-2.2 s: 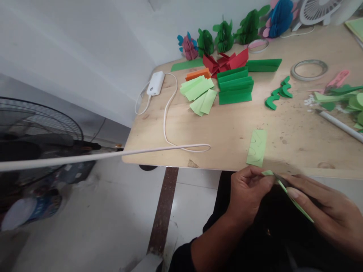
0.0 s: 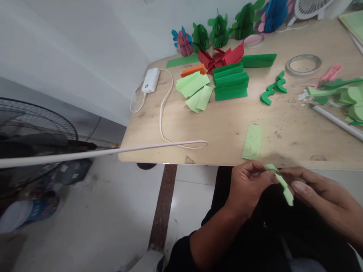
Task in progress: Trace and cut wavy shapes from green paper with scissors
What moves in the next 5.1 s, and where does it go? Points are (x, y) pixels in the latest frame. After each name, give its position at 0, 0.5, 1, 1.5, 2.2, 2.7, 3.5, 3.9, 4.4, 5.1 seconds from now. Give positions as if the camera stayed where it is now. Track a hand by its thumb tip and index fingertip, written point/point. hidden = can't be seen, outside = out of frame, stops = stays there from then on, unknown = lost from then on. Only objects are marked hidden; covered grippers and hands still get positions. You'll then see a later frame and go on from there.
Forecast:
light green wavy paper cutout: (282, 182) (290, 183) (295, 183) (288, 188) (287, 184) (285, 184) (285, 187) (286, 187) (289, 188) (284, 185)
left hand: (286, 172)/(274, 175) (280, 173)/(274, 177) (276, 173)/(275, 177) (277, 174)/(274, 180) (283, 175)/(275, 179) (281, 173)/(273, 177) (285, 175)/(275, 179) stops
right hand: (288, 183)/(283, 189) (291, 186)/(283, 185) (289, 185)/(284, 190) (288, 185)/(275, 178) (290, 186)/(281, 184) (292, 188)/(278, 179) (292, 187)/(278, 181) (292, 189)/(278, 180) (292, 187)/(279, 181) (290, 184)/(276, 177)

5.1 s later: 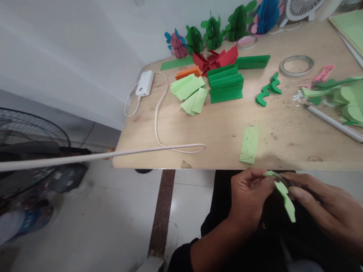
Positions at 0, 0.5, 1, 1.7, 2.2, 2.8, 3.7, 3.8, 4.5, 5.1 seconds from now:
light green wavy paper cutout: (282, 189) (282, 189) (282, 189) (282, 189) (285, 189) (283, 190) (288, 164) (287, 162) (286, 161) (299, 174)
small dark snip scissors: (289, 184) (289, 183) (288, 184) (288, 184) (289, 183) (288, 183) (311, 170) (311, 168) (311, 164) (299, 188)
left hand: (284, 177)/(274, 181) (283, 177)/(273, 180) (282, 177)/(271, 181) (281, 177)/(272, 180) (285, 176)/(274, 182) (283, 175)/(273, 181) (280, 171)/(272, 177) (281, 172)/(273, 177) (282, 172)/(275, 175) (289, 177)/(278, 179)
right hand: (288, 187)/(274, 180) (289, 188)/(274, 178) (289, 188)/(275, 181) (290, 189)/(276, 182) (290, 187)/(276, 182) (289, 188)/(275, 181) (287, 175)/(302, 187) (285, 173)/(305, 187) (286, 170)/(307, 186) (294, 180)/(298, 200)

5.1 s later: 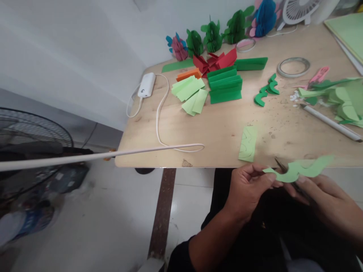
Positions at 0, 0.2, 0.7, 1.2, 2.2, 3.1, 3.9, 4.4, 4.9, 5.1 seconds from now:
light green wavy paper cutout: (294, 169) (287, 180) (279, 187) (280, 185) (280, 186) (283, 187) (274, 152) (264, 155) (254, 149) (254, 148)
small dark snip scissors: (295, 184) (289, 180) (286, 181) (285, 180) (285, 182) (285, 182) (297, 159) (291, 154) (284, 169) (282, 175)
left hand: (284, 173)/(275, 175) (281, 173)/(274, 176) (278, 175)/(269, 176) (277, 175)/(270, 176) (279, 177)/(269, 178) (281, 177)/(270, 178) (277, 169)/(269, 173) (282, 172)/(275, 174) (273, 159)/(263, 161) (274, 159)/(264, 161)
right hand: (290, 177)/(294, 196) (286, 185)/(284, 196) (286, 185)/(268, 172) (287, 184)/(270, 177) (285, 188)/(269, 179) (285, 186)/(273, 183) (273, 161)/(284, 173) (270, 157)/(278, 167) unknown

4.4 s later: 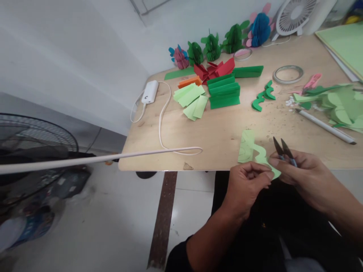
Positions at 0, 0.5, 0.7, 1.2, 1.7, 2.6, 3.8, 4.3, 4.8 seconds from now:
light green wavy paper cutout: (261, 157) (251, 151) (251, 150) (251, 151) (252, 153) (250, 153) (249, 154) (257, 159) (261, 163)
small dark snip scissors: (286, 156) (281, 170) (279, 176) (276, 177) (277, 179) (275, 179) (275, 179) (291, 167) (291, 167)
left hand: (278, 172)/(272, 175) (269, 160)/(260, 162) (270, 160)/(261, 163) (269, 159)/(262, 165) (269, 158)/(262, 166) (268, 162)/(262, 166) (265, 164)/(260, 167) (274, 172)/(267, 177) (262, 161)/(258, 168)

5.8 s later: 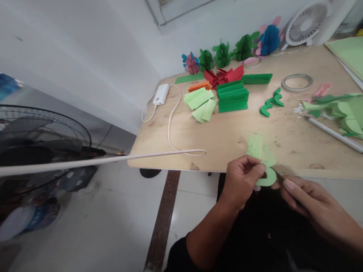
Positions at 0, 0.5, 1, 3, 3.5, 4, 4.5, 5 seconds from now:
light green wavy paper cutout: (268, 165) (268, 166) (269, 166) (277, 172) (279, 160) (280, 160) (234, 143) (233, 144)
small dark snip scissors: (286, 185) (284, 184) (285, 183) (299, 160) (307, 150) (308, 151) (302, 150) (287, 150)
left hand: (270, 164)/(264, 170) (269, 164)/(263, 169) (270, 164)/(263, 169) (277, 170)/(273, 176) (272, 169)/(271, 178) (275, 172)/(271, 181) (226, 153)/(228, 156) (253, 163)/(250, 164)
right hand: (281, 181)/(293, 209) (280, 180)/(285, 202) (279, 180)/(289, 206) (282, 166)/(282, 166) (285, 149)/(304, 164) (283, 150)/(305, 164) (286, 151)/(285, 155) (273, 154)/(271, 152)

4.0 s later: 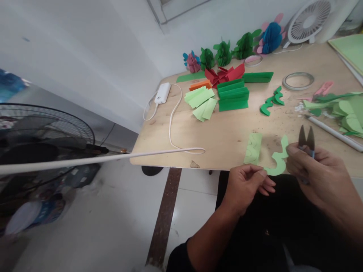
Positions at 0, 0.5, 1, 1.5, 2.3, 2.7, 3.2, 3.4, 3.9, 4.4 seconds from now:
light green wavy paper cutout: (278, 158) (234, 142) stops
small dark snip scissors: (306, 150) (301, 148) (286, 149) (289, 146) (264, 135) (254, 130) (274, 127) (277, 126) (286, 142) (301, 144)
light green paper rectangle with traced curves: (253, 148) (253, 148) (253, 148) (253, 148) (252, 150) (252, 151) (270, 156) (274, 156) (257, 137) (262, 124)
left hand: (273, 169)/(269, 179) (226, 151)/(228, 154) (253, 162)/(249, 162) (255, 166)/(252, 165) (255, 166)/(252, 164) (255, 166)/(253, 164) (264, 160)/(260, 148) (268, 157)/(264, 159) (256, 141)/(250, 150) (264, 136)/(256, 147)
right hand: (281, 148)/(303, 162) (285, 149)/(284, 153) (272, 153)/(271, 150) (273, 143)/(265, 143) unknown

